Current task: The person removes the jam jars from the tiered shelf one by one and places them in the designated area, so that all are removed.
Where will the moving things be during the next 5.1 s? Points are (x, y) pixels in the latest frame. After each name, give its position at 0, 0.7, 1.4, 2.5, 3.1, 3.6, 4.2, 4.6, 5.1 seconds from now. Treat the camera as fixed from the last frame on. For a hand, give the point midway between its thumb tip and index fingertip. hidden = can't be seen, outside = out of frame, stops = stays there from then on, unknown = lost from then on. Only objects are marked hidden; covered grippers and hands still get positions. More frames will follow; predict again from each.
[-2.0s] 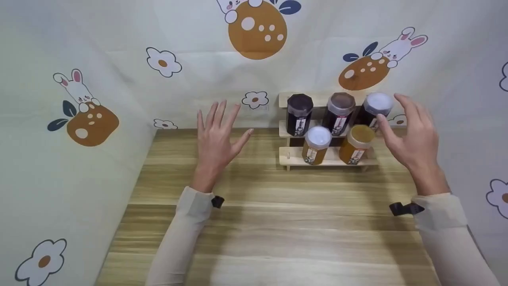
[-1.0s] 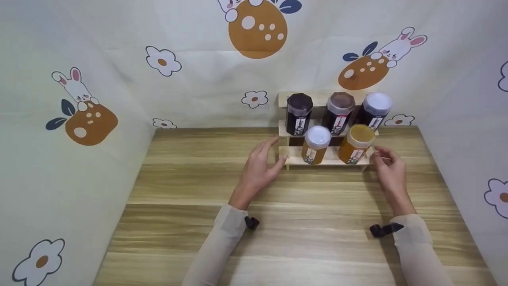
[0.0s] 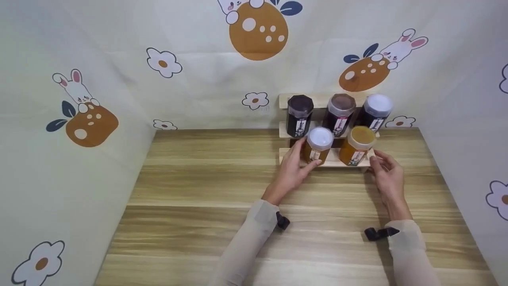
amber jam jar with white lid: (317, 145) (313, 152) (291, 158) (267, 138) (265, 131) stops
left hand: (310, 150) (309, 157) (288, 162) (265, 142) (264, 135) (263, 135) (259, 145) (273, 151) (320, 159)

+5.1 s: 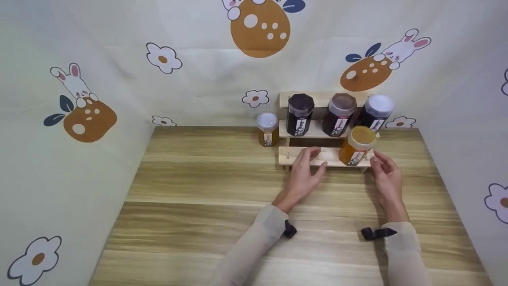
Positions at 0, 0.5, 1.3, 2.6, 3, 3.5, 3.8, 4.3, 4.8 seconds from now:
amber jam jar with yellow top: (357, 145) (357, 145) (354, 148) (302, 150) (271, 148) (244, 144) (241, 137) (245, 131) (245, 131)
left hand: (320, 158) (345, 154) (346, 154) (296, 157) (265, 156) (239, 152) (237, 145) (240, 139) (240, 137)

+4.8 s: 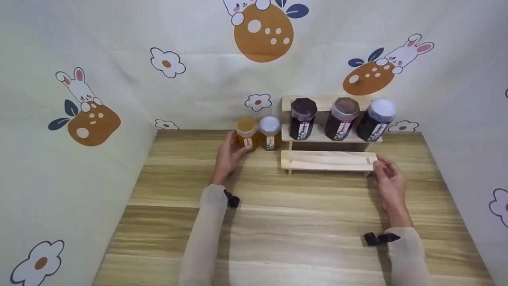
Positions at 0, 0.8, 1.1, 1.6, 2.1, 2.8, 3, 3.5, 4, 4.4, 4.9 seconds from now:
dark jam jar with black top: (302, 119) (302, 119) (302, 119) (302, 119) (302, 119) (302, 119) (301, 121) (296, 129) (281, 132) (263, 136) (265, 151)
left hand: (243, 141) (241, 140) (236, 136) (243, 127) (284, 128) (297, 127) (297, 129) (293, 136) (278, 138) (262, 143) (262, 155)

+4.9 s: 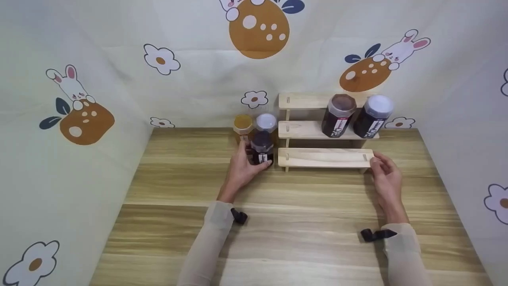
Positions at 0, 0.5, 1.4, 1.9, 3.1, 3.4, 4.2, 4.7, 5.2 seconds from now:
dark red jam jar with brown top: (339, 116) (339, 116) (339, 116) (339, 116) (339, 116) (338, 116) (334, 119) (323, 124) (309, 129)
left hand: (258, 153) (264, 156) (264, 159) (264, 151) (326, 119) (333, 119) (330, 122) (320, 128) (305, 132)

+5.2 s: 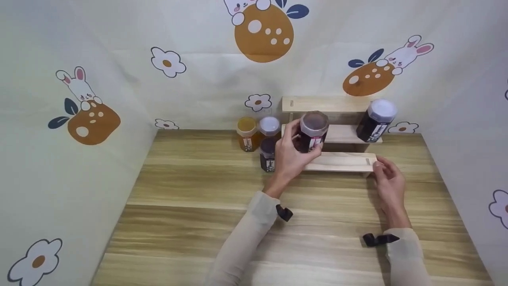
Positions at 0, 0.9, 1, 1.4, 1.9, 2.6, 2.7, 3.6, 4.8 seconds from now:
dark red jam jar with brown top: (312, 132) (250, 123) (245, 126) (241, 139) (242, 155) stops
left hand: (308, 135) (246, 128) (241, 131) (236, 143) (238, 156) (241, 155) (241, 155) (230, 134) (343, 132)

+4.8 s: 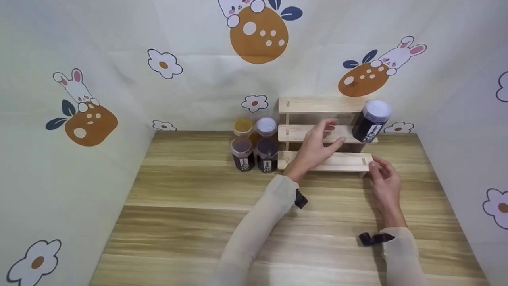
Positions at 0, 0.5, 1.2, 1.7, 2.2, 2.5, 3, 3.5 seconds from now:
dark jam jar with white lid: (371, 121) (371, 121) (367, 122) (342, 129) (290, 132) (254, 127) (214, 134) (211, 147)
left hand: (339, 132) (365, 127) (363, 128) (339, 133) (287, 135) (252, 131) (214, 136) (210, 148)

